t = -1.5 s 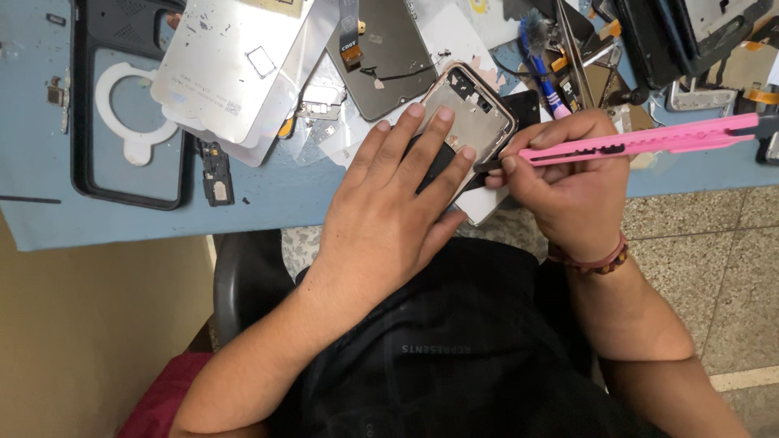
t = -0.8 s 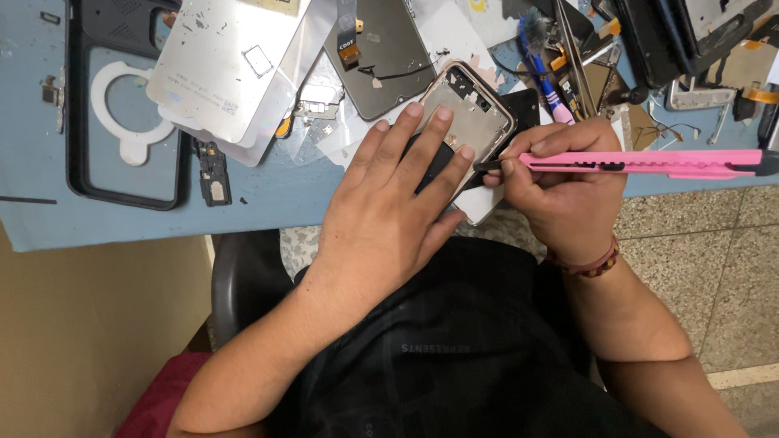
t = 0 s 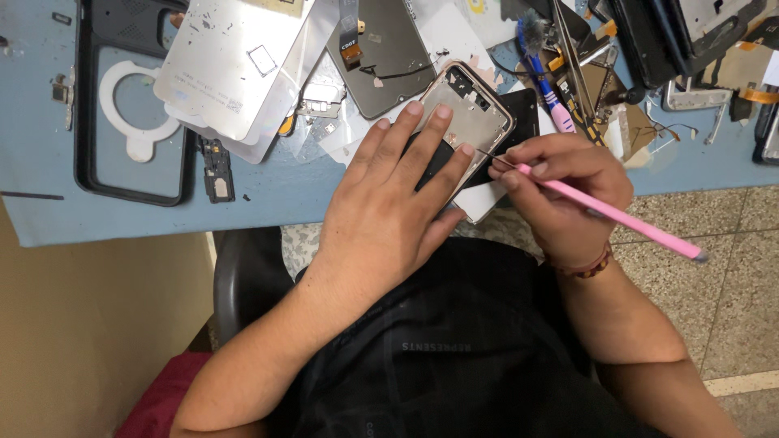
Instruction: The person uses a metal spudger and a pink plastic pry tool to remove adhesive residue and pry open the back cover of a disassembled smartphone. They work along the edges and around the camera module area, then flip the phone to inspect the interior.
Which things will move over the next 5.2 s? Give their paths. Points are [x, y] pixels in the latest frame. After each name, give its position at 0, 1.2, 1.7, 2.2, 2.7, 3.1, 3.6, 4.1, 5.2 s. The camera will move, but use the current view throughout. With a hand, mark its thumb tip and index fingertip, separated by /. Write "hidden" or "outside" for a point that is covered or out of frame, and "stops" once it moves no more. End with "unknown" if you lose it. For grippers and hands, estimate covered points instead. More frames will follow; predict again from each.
pink utility knife: [599, 207] [540, 223] [523, 236] [520, 236] [518, 238] [516, 236] [517, 236] [522, 232] [537, 215]
left hand: [459, 218]/[470, 149] [458, 217]/[452, 161] [456, 216]/[447, 162] [455, 222]/[445, 166] [457, 222]/[442, 173] [456, 220]/[437, 187] [458, 220]/[439, 186] [454, 214]/[436, 191] [454, 215]/[433, 194]
right hand: [510, 171]/[540, 165] [476, 189]/[494, 182] [462, 193]/[477, 189] [462, 191]/[476, 190] [460, 192]/[473, 190] [460, 191]/[471, 188] [459, 190]/[470, 188] [462, 189]/[472, 181] [473, 188]/[482, 177]

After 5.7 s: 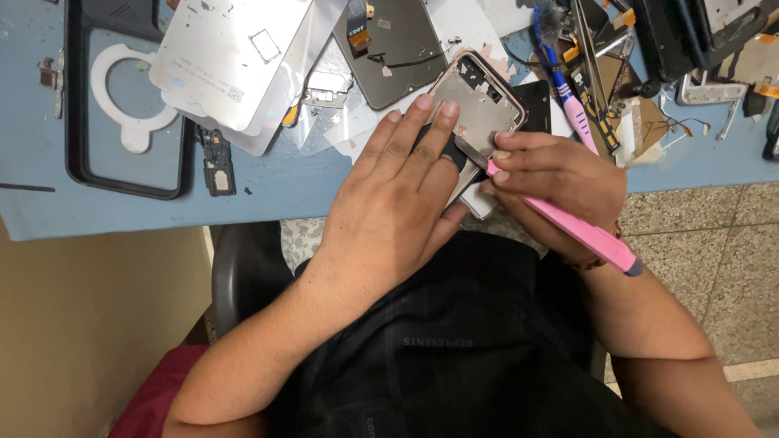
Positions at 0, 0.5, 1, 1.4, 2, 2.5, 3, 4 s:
pink utility knife: [555, 213] [562, 208] [541, 226] [534, 227] [530, 228] [605, 222] [693, 197] [645, 194]
left hand: [463, 208]/[439, 186] [463, 208]/[438, 189] [460, 209]/[443, 183] [460, 210]/[443, 183] [462, 207]/[441, 184] [463, 209]/[447, 169] [465, 208]/[477, 137] [466, 210]/[477, 145]
right hand: [484, 185]/[499, 174] [486, 183]/[507, 171] [475, 180]/[489, 177] [474, 178]/[483, 177] [478, 183]/[481, 177] [532, 200]/[550, 179] [683, 178]/[640, 162] [561, 141]/[593, 133]

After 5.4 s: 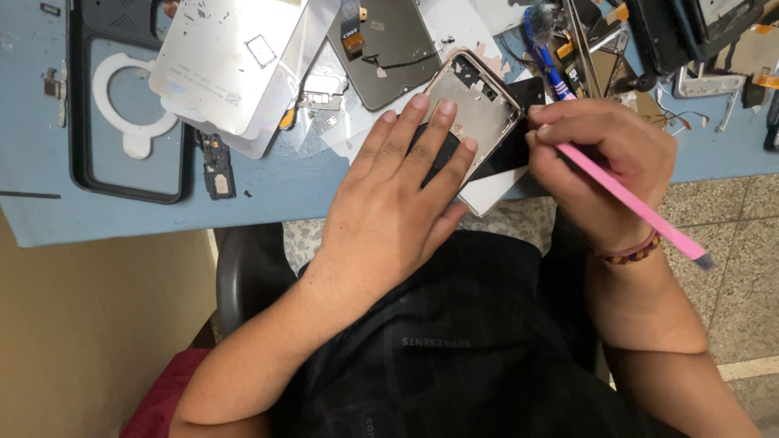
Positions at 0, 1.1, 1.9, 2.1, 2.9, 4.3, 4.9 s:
pink utility knife: [615, 189] [569, 154] [581, 123] [586, 120] [575, 128] [529, 164] [530, 163]
left hand: [462, 210]/[471, 144] [462, 211]/[470, 148] [461, 213]/[467, 147] [462, 214]/[469, 147] [459, 212]/[467, 148] [459, 211]/[457, 163] [460, 209]/[459, 158]
right hand: [534, 134]/[548, 129] [496, 104]/[512, 97] [479, 88]/[508, 77] [486, 83]/[517, 73] [480, 93]/[503, 84] [460, 140]/[471, 122] [456, 136]/[466, 116]

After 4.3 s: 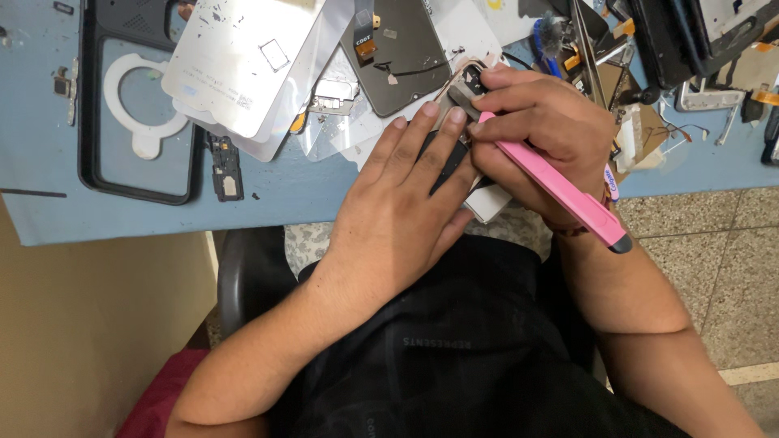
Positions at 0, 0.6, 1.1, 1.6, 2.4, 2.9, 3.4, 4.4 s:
right hand: [472, 144]/[484, 127] [469, 140]/[480, 121] [474, 138]/[483, 122] [476, 136]/[486, 122] [479, 131]/[490, 117] stops

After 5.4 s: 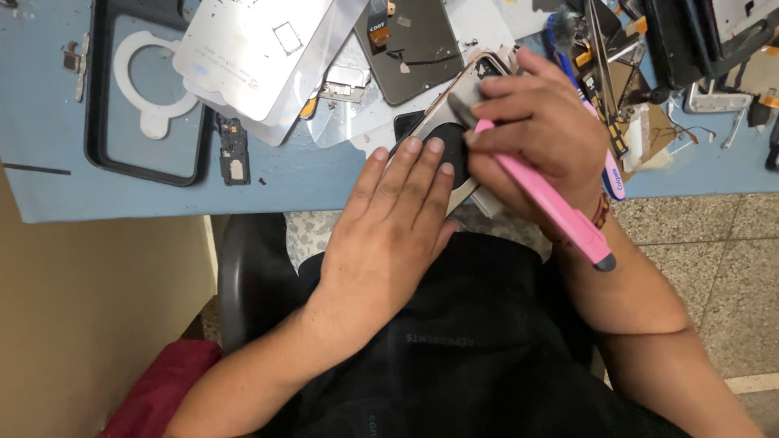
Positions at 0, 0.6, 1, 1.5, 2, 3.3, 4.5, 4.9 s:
pink utility knife: [533, 185] [528, 196] [541, 180] [548, 173] [528, 204] [533, 191] [579, 144] [590, 156]
left hand: [451, 225]/[446, 166] [453, 228]/[445, 164] [451, 224]/[443, 163] [435, 216]/[442, 161] [438, 221]/[431, 163] [441, 221]/[436, 158] [442, 219]/[442, 156] [443, 219]/[444, 155]
right hand: [460, 148]/[471, 139] [454, 171]/[468, 162] [459, 154]/[476, 142] [463, 151]/[479, 136] [445, 183]/[461, 172] [452, 172]/[465, 163] [509, 107]/[520, 103] [521, 113]/[532, 114]

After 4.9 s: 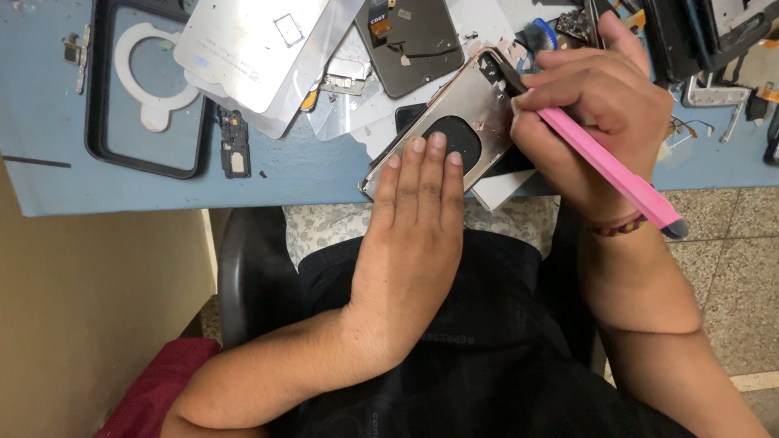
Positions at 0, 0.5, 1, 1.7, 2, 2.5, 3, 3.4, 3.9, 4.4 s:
pink utility knife: [592, 152] [629, 175] [658, 188] [664, 212] [686, 234] [538, 250] [475, 212] [474, 203] [476, 205] [563, 171]
left hand: [445, 215]/[446, 152] [443, 215]/[447, 152] [439, 214]/[444, 150] [448, 217]/[450, 151] [437, 237]/[427, 168] [427, 235]/[402, 153] [419, 241]/[402, 154] [423, 247]/[406, 155] [423, 245]/[407, 157] [432, 247]/[409, 157]
right hand: [522, 110]/[534, 111] [552, 117]/[563, 128] [561, 128]/[578, 138] [565, 147]/[593, 140] [606, 180]/[612, 165] [497, 215]/[492, 192] [483, 213]/[469, 170] [488, 205]/[478, 178] [489, 209]/[473, 175] [551, 178]/[549, 141]

